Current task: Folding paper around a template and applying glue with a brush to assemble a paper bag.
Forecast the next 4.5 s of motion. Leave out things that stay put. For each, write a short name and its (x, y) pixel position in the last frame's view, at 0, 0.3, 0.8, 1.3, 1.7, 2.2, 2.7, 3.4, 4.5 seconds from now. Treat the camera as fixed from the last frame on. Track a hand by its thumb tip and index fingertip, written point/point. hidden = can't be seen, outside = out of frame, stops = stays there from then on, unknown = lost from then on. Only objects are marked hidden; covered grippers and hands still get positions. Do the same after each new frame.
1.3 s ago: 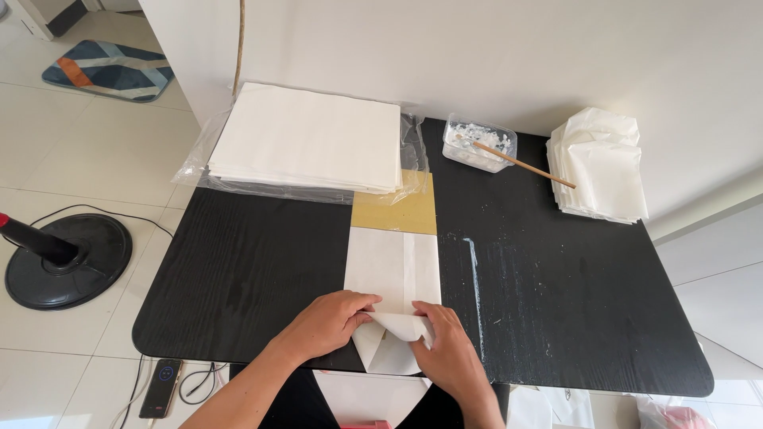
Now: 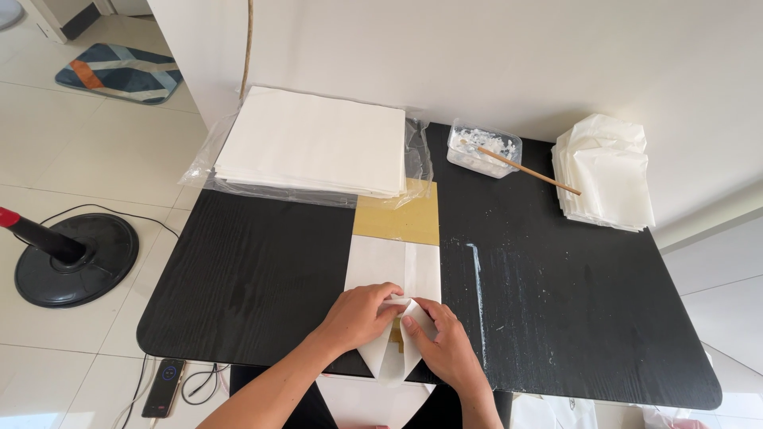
left hand: (402, 308)/(401, 297) (412, 305)/(405, 299) (368, 329)/(392, 304) (378, 299)/(369, 306) (379, 303)/(393, 293) (380, 300)/(391, 285) (384, 304)/(394, 293) (383, 305)/(389, 282) (372, 334)/(377, 315)
right hand: (406, 317)/(411, 301) (413, 315)/(410, 302) (428, 316)/(413, 304) (420, 317)/(419, 300) (414, 315)/(404, 297) (414, 316)/(402, 297) (414, 316)/(404, 295) (410, 311)/(398, 284) (419, 343)/(411, 322)

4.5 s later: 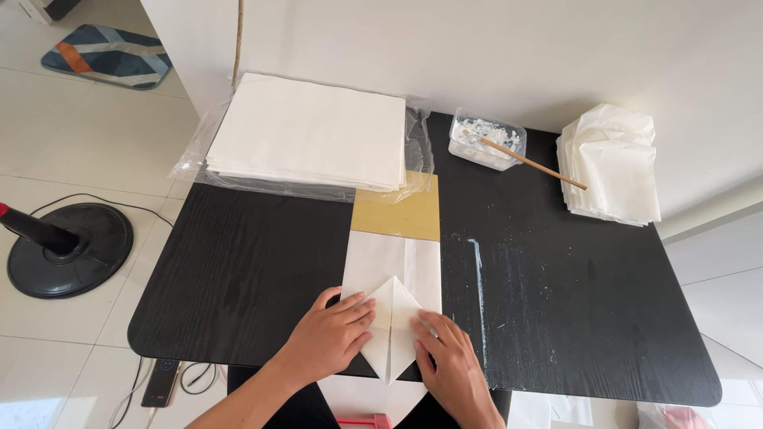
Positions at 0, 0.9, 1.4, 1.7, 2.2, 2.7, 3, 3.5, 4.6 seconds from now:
left hand: (371, 334)/(376, 314) (374, 380)/(386, 351) (366, 370)/(373, 365) (370, 375)/(374, 373) (367, 366)/(374, 365) (380, 351)/(383, 338) (376, 376)/(383, 334) (363, 383)/(375, 362) (393, 343)/(369, 307)
right hand: (419, 343)/(411, 321) (402, 383)/(393, 364) (408, 372)/(401, 364) (407, 379)/(402, 371) (407, 372)/(405, 362) (405, 354)/(409, 341) (397, 364)/(402, 355) (414, 384)/(412, 374) (397, 344)/(420, 324)

